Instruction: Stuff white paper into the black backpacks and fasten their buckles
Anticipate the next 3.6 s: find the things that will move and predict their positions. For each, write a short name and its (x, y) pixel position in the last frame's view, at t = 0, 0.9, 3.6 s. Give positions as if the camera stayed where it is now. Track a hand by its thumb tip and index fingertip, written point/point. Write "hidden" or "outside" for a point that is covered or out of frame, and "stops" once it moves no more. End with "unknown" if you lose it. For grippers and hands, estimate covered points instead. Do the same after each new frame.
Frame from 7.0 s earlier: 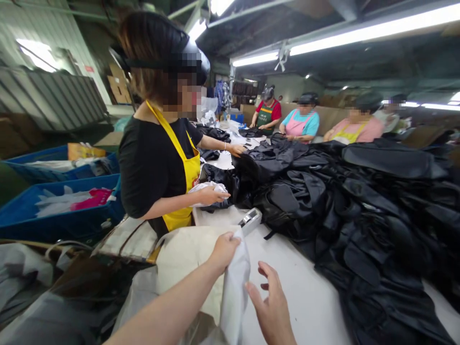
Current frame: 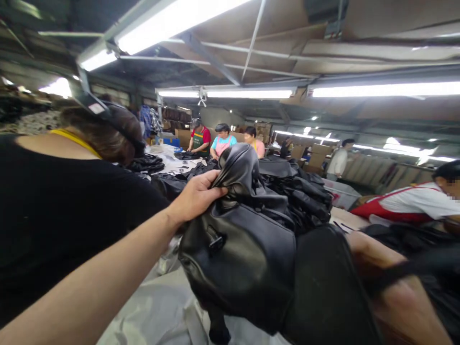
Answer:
black leather backpack: (255, 249) (226, 256) (231, 290)
left hand: (228, 191)/(232, 182) (238, 190)/(242, 178) (228, 264)/(235, 256)

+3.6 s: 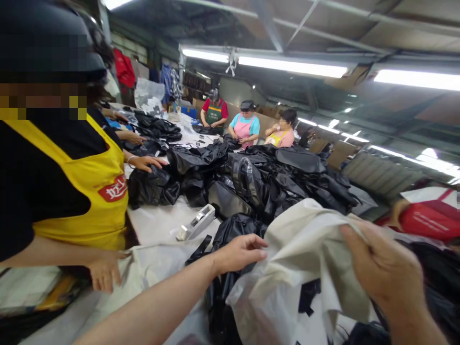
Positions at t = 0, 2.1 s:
white paper sheet: (298, 264) (271, 259)
right hand: (350, 232)/(342, 225) (263, 263)/(277, 253)

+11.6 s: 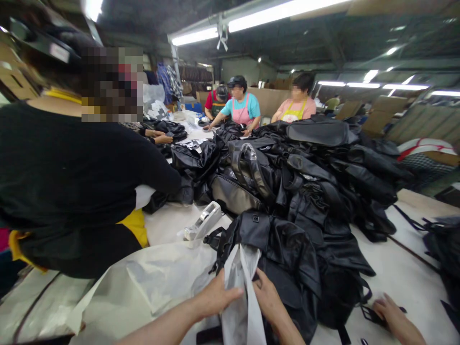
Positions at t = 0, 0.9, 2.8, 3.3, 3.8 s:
black leather backpack: (270, 273) (272, 265) (276, 244) (275, 240) (273, 242)
white paper sheet: (241, 292) (260, 248) hidden hidden hidden
left hand: (239, 293)/(239, 274) (238, 243)/(244, 234) (251, 235)/(254, 235) (262, 236)/(261, 240) (249, 239)/(254, 241)
right hand: (250, 281)/(252, 266) (272, 271)/(270, 250) (247, 241)/(240, 234) unknown

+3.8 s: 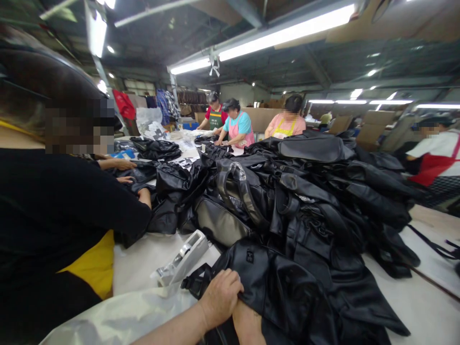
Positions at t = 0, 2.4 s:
black leather backpack: (266, 292) outside
left hand: (235, 289)/(241, 291) outside
right hand: (242, 298)/(236, 288) outside

